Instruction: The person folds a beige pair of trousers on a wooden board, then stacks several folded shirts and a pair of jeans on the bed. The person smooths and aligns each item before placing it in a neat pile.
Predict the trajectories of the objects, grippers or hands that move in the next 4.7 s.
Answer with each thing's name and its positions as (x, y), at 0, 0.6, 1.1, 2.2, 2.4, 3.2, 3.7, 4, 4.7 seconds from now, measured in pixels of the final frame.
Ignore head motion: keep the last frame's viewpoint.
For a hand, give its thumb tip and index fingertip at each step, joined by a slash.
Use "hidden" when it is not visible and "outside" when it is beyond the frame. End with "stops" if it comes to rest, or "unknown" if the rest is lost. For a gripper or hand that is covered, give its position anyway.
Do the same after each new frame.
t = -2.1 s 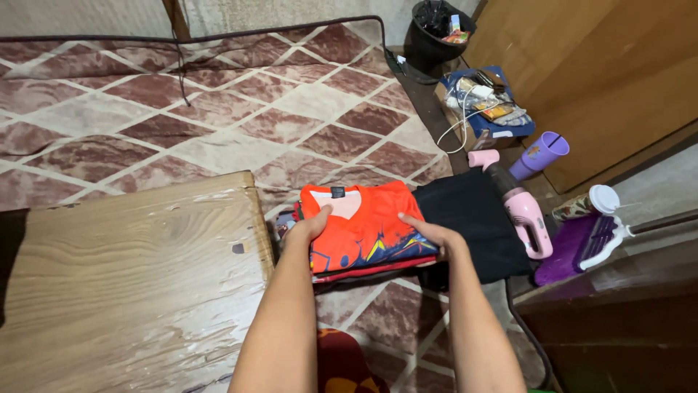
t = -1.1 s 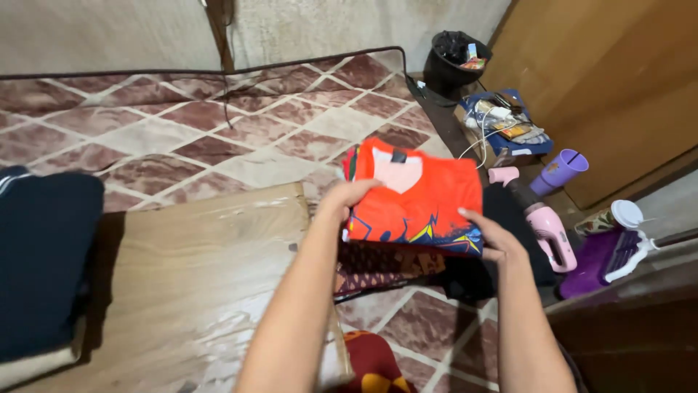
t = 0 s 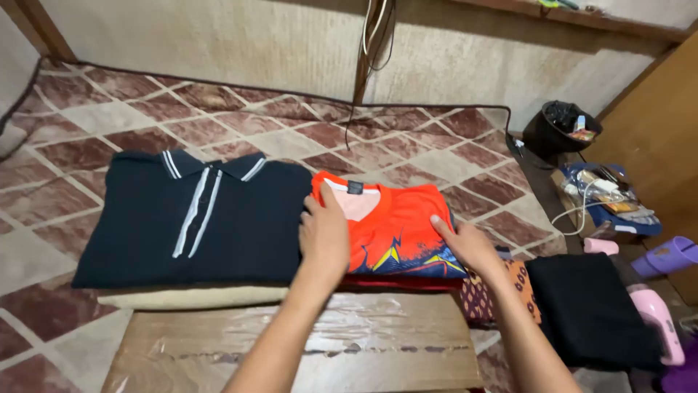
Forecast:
stack of folded shirts with orange-purple batik shirt on top: (493, 290) (493, 290) (493, 290) (493, 290) (493, 290) (498, 268) (496, 272) stops
left hand: (335, 206)/(319, 177) (380, 218)/(369, 191) (406, 220)/(391, 195) (518, 276)/(507, 266) (487, 259)/(449, 249) (450, 252)/(417, 264) (447, 252)/(423, 266) (447, 254)/(420, 263) (444, 252)/(412, 267)
right hand: (435, 221)/(449, 229) (391, 216)/(401, 191) (395, 219)/(399, 194) (521, 265)/(529, 257) (512, 283)/(530, 282) (505, 274)/(530, 275) (508, 272)/(535, 274) (509, 271)/(522, 279) (507, 274)/(515, 291)

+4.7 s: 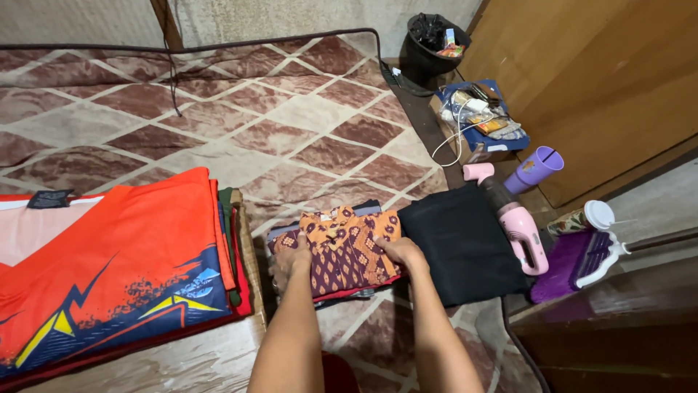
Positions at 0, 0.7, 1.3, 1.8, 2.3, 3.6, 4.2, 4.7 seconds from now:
stack of folded shirts with orange-purple batik shirt on top: (342, 254) (334, 238) (394, 195) (465, 225) (296, 204) (87, 262) (120, 247) (120, 247)
left hand: (303, 233)/(272, 259) (286, 231)/(272, 263) (305, 202)/(340, 209) (380, 181)/(411, 192) (183, 174)/(202, 146) (50, 239)/(28, 177) outside (24, 272)/outside
right hand: (375, 239)/(389, 254) (368, 228)/(362, 227) (459, 194)/(447, 174) (532, 232)/(516, 221) (399, 191)/(394, 175) (64, 215)/(83, 166) (146, 203)/(170, 148) (151, 234)/(169, 180)

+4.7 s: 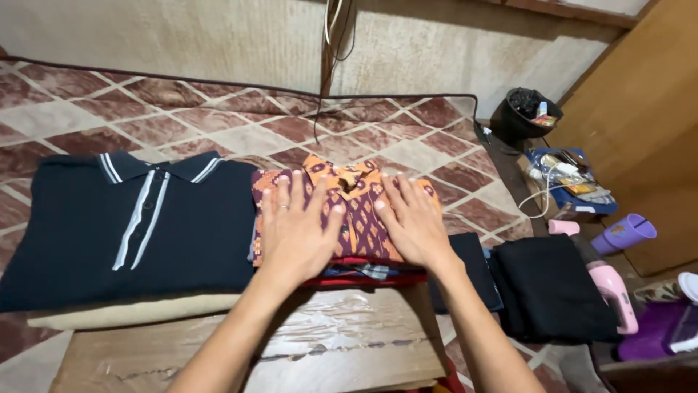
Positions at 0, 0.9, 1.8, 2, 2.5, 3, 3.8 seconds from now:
stack of folded shirts with black logo T-shirt on top: (467, 271) (455, 271) (454, 272) (476, 272) (618, 251) (618, 224) (128, 151)
left hand: (337, 208)/(318, 175) (440, 273)/(420, 267) (428, 257)/(401, 278) (441, 255)/(417, 277) (491, 228)/(530, 237) (512, 183)/(538, 196) (16, 128)/(63, 141)
right hand: (382, 206)/(389, 176) (477, 277)/(498, 274) (486, 270)/(484, 277) (514, 266)/(509, 268) outside/(674, 243) outside/(679, 227) (264, 137)/(261, 153)

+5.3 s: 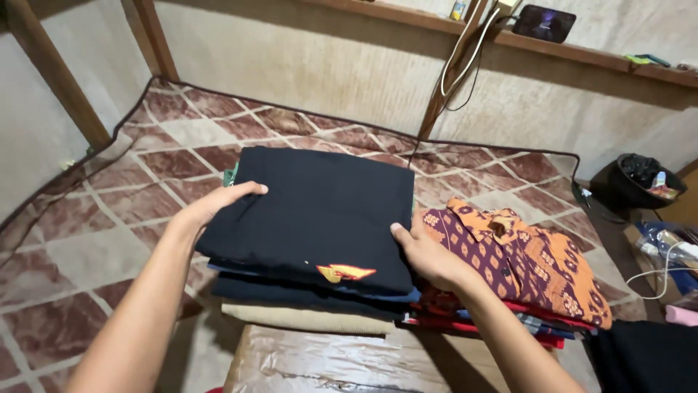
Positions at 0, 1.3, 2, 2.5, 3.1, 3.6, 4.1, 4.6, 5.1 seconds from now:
stack of folded shirts with black logo T-shirt on top: (314, 218) (317, 224) (317, 224) (317, 224) (306, 211) (300, 221) (305, 222) (308, 201) (299, 200)
left hand: (262, 187)/(267, 197) (293, 176)/(274, 141) (338, 207)/(320, 170) (272, 200)/(238, 173) (217, 170)/(221, 162) (235, 262)/(215, 208) (226, 231)/(220, 208) (258, 255)/(230, 228) (245, 230)/(242, 207)
right hand: (392, 224)/(404, 197) (402, 210)/(410, 179) (357, 212)/(374, 180) (317, 257)/(335, 195) (349, 246)/(349, 214) (317, 261)/(312, 223) (320, 277)/(314, 224) (334, 242)/(330, 202) (345, 223)/(337, 186)

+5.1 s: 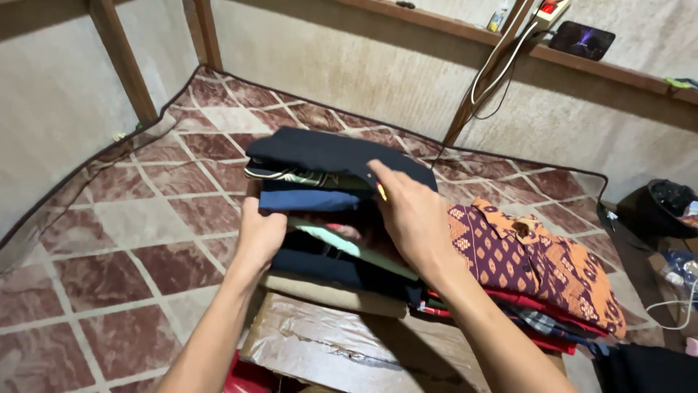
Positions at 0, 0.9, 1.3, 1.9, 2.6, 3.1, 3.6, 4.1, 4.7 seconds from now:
stack of folded shirts with black logo T-shirt on top: (340, 169) (338, 192) (337, 194) (330, 202) (336, 202) (329, 203) stops
left hand: (282, 198)/(281, 178) (266, 215)/(276, 213) (256, 233)/(262, 214) (238, 185)/(266, 206) (277, 184)/(279, 198) (428, 210)/(421, 173) (425, 209)/(413, 169) (420, 209)/(407, 169) (466, 247)/(457, 212)
right hand: (377, 198)/(374, 162) (353, 243)/(339, 202) (365, 255)/(352, 210) (490, 237)/(522, 200) (545, 266)/(576, 253) (445, 233)/(460, 202) (487, 219)/(498, 201) (476, 227)/(488, 204) (488, 240)/(494, 215)

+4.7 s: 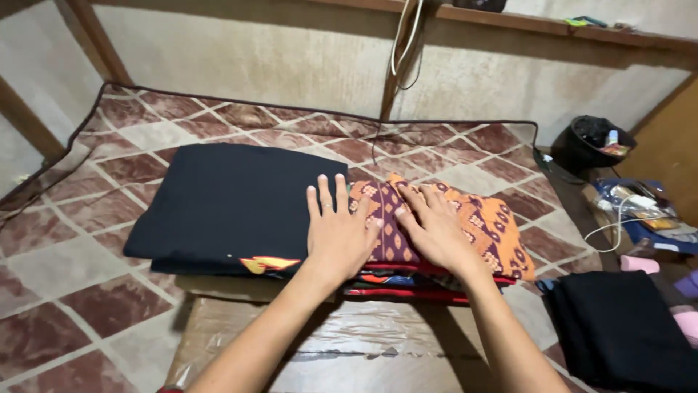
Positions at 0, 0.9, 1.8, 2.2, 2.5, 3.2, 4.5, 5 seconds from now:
folded black trousers: (619, 325) (619, 325) (622, 308) (623, 313) (633, 327) (614, 244) (414, 226) (413, 236)
left hand: (382, 224)/(369, 191) (527, 284)/(516, 254) (608, 323)/(555, 304) (602, 314)/(589, 307) (603, 312)/(603, 315) (573, 233)/(562, 217) (456, 211)/(439, 183) (418, 201)/(397, 177)
right hand: (402, 212)/(408, 186) (511, 273)/(507, 242) (621, 330)/(667, 324) (634, 324)/(641, 332) (655, 345)/(631, 347) (641, 243)/(620, 226) (432, 160)/(433, 154) (449, 210)/(449, 188)

